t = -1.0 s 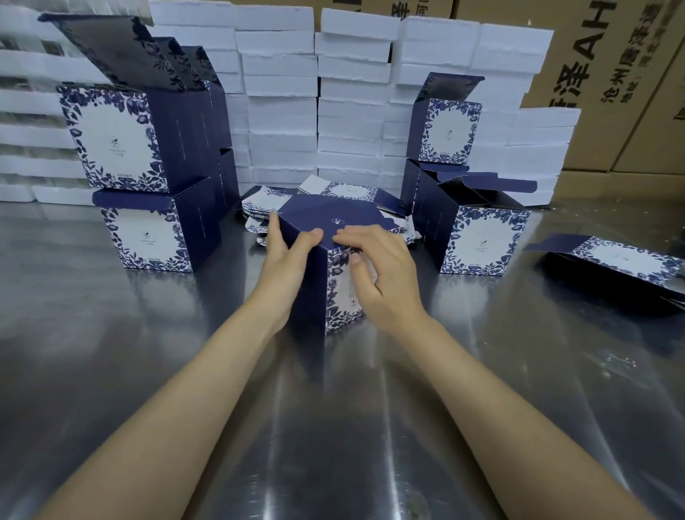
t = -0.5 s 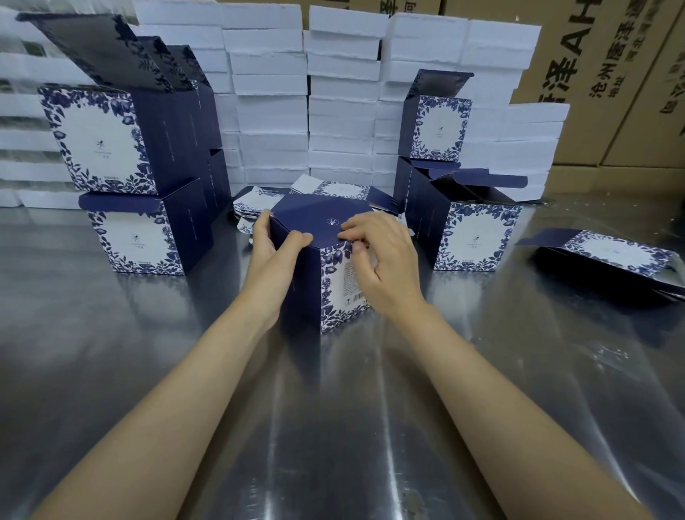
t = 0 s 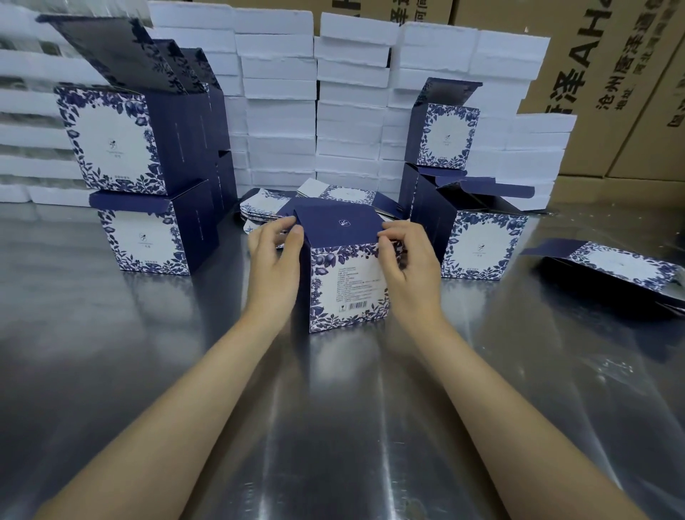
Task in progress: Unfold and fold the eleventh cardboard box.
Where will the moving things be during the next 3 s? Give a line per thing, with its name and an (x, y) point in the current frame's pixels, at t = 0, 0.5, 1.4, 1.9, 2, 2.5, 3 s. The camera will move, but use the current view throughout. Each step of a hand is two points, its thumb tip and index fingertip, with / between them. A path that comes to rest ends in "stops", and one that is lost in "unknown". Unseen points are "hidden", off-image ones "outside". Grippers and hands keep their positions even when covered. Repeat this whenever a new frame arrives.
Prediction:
left hand: (299, 228)/(298, 218) (293, 228)/(296, 213) (319, 241)/(343, 233) (276, 226)/(289, 221) (309, 234)/(318, 225) (333, 255)/(344, 241) (345, 242)/(347, 233)
right hand: (385, 239)/(377, 238) (360, 243)/(359, 252) (380, 243)/(372, 239) (344, 262)/(339, 246) (329, 261)/(332, 244) (365, 251)/(369, 235) (364, 239)/(358, 232)

